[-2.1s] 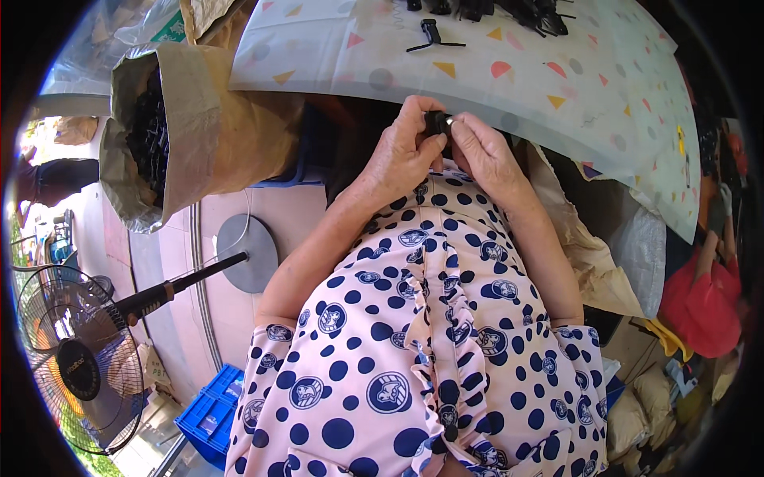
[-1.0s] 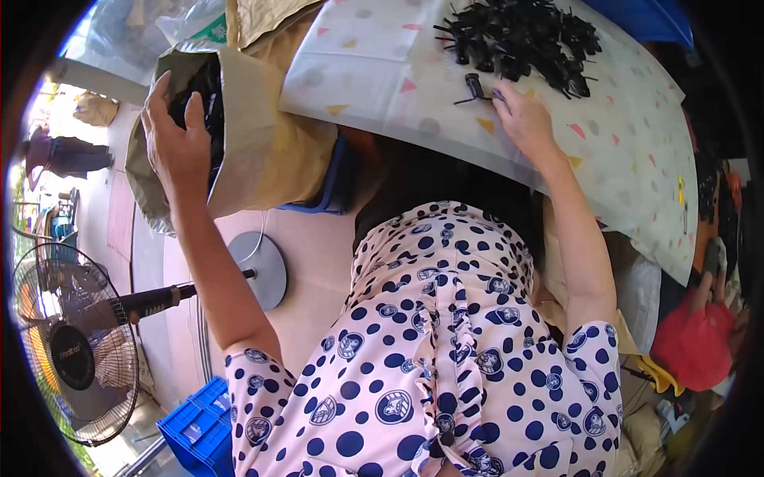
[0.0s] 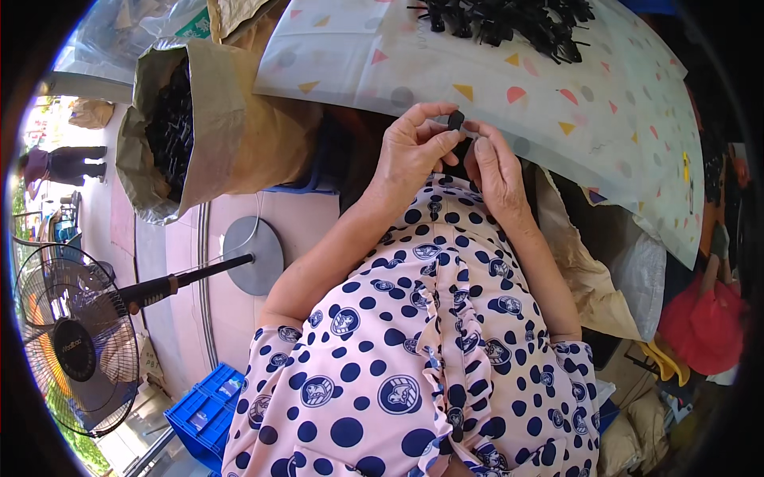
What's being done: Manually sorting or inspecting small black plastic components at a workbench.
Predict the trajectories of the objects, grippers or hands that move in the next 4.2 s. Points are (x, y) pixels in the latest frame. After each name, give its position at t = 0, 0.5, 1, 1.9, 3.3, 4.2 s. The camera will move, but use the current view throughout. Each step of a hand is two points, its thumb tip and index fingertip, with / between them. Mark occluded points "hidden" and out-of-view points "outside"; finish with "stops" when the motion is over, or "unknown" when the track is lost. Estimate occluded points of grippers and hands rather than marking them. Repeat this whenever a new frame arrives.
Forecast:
small metal blade: (470, 134) (448, 133) (454, 133) (481, 140) hidden (463, 134)
small black plastic part: (455, 120) (441, 133) (442, 127) (457, 155) hidden hidden
left hand: (456, 134)/(457, 112) (444, 145)/(445, 122) (437, 139)/(436, 113) (454, 157)/(463, 135) (437, 142)/(439, 158) (457, 140)/(471, 142)
right hand: (476, 142)/(465, 131) (450, 137)/(435, 131) (454, 139)/(441, 134) (468, 146)/(463, 147) (489, 38)/(513, 41) (472, 162)/(458, 135)

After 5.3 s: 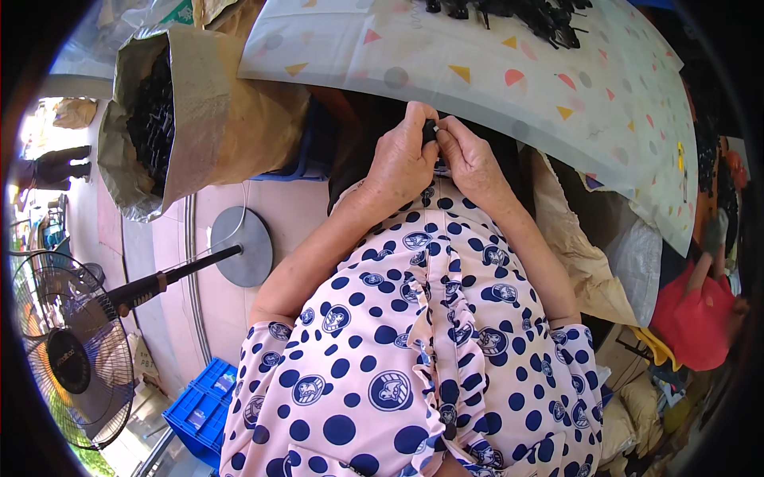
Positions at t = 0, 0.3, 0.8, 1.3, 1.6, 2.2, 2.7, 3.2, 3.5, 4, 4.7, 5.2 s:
small metal blade: (437, 129) (458, 118) (486, 120) (467, 106) (437, 118) hidden hidden hidden (488, 14) (509, 11) (487, 75) (461, 141)
small black plastic part: (429, 131) (426, 107) (448, 132) (444, 122) (431, 115) (405, 102) hidden hidden hidden hidden hidden hidden
left hand: (431, 144)/(431, 121) (439, 123)/(437, 99) (446, 129)/(464, 110) (445, 136)/(454, 109) (430, 127)/(435, 101) (380, 108)/(386, 82) (194, 78)/(175, 65) (218, 93)/(186, 74) (208, 71)/(188, 57) (314, 19)/outside (420, 120)/(445, 115) (430, 140)/(440, 122)
right hand: (438, 134)/(433, 133) (462, 121)/(451, 118) (472, 121)/(459, 117) (458, 116)/(443, 115) (443, 116)/(424, 115) (419, 95)/(404, 89) (466, 16)/(482, 9) (481, 16)/(491, 10) (498, 2)/(487, 9) (500, 14)/(494, 12) (467, 139)/(449, 114) (462, 148)/(454, 114)

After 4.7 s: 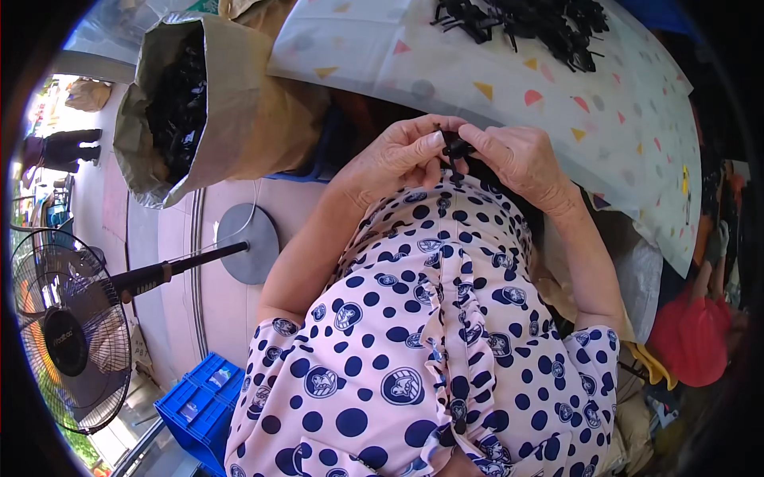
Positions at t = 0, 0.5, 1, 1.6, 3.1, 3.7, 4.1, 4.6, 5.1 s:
small metal blade: (506, 94) (478, 156) (456, 159) (453, 157) (486, 145) (455, 140) (449, 115) (495, 86) (538, 61)
small black plastic part: (455, 145) (449, 149) (443, 151) (443, 154) (457, 158) (449, 138) (443, 118) (448, 124) (473, 87)
left hand: (442, 133)/(464, 130) (450, 153)/(460, 136) (453, 166)/(450, 143) (447, 166)/(446, 145) (462, 170)/(477, 144) (449, 152)/(457, 123) (442, 130)/(451, 100) (450, 96)/(455, 102) (503, 86)/(481, 54)
right hand: (484, 154)/(468, 129) (478, 162)/(474, 129) (462, 161)/(455, 161) (455, 163)/(451, 163) (467, 150)/(455, 146) (460, 140)/(442, 134) (451, 118)/(436, 113) (491, 57)/(490, 40) (522, 63)/(511, 70)

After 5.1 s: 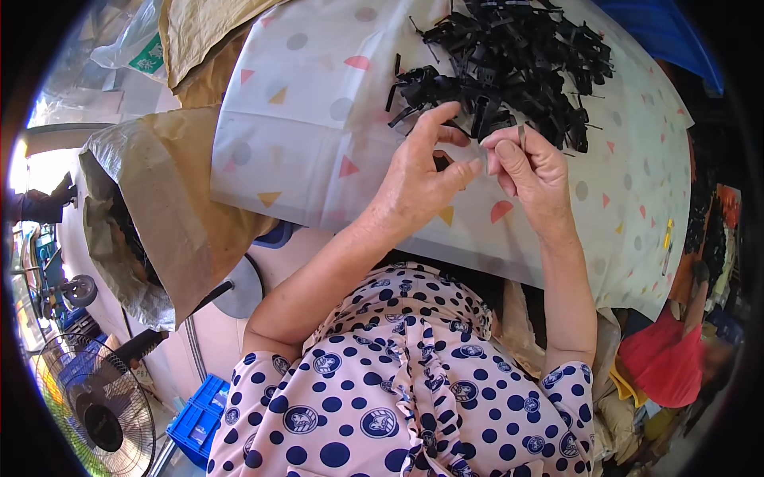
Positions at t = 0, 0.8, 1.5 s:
small metal blade: (522, 135) (492, 142) (475, 136)
left hand: (475, 165)/(453, 111) (463, 174)/(468, 134) (460, 146)/(476, 117)
right hand: (502, 140)/(488, 143) (483, 148)/(473, 136) (479, 141)/(463, 123)

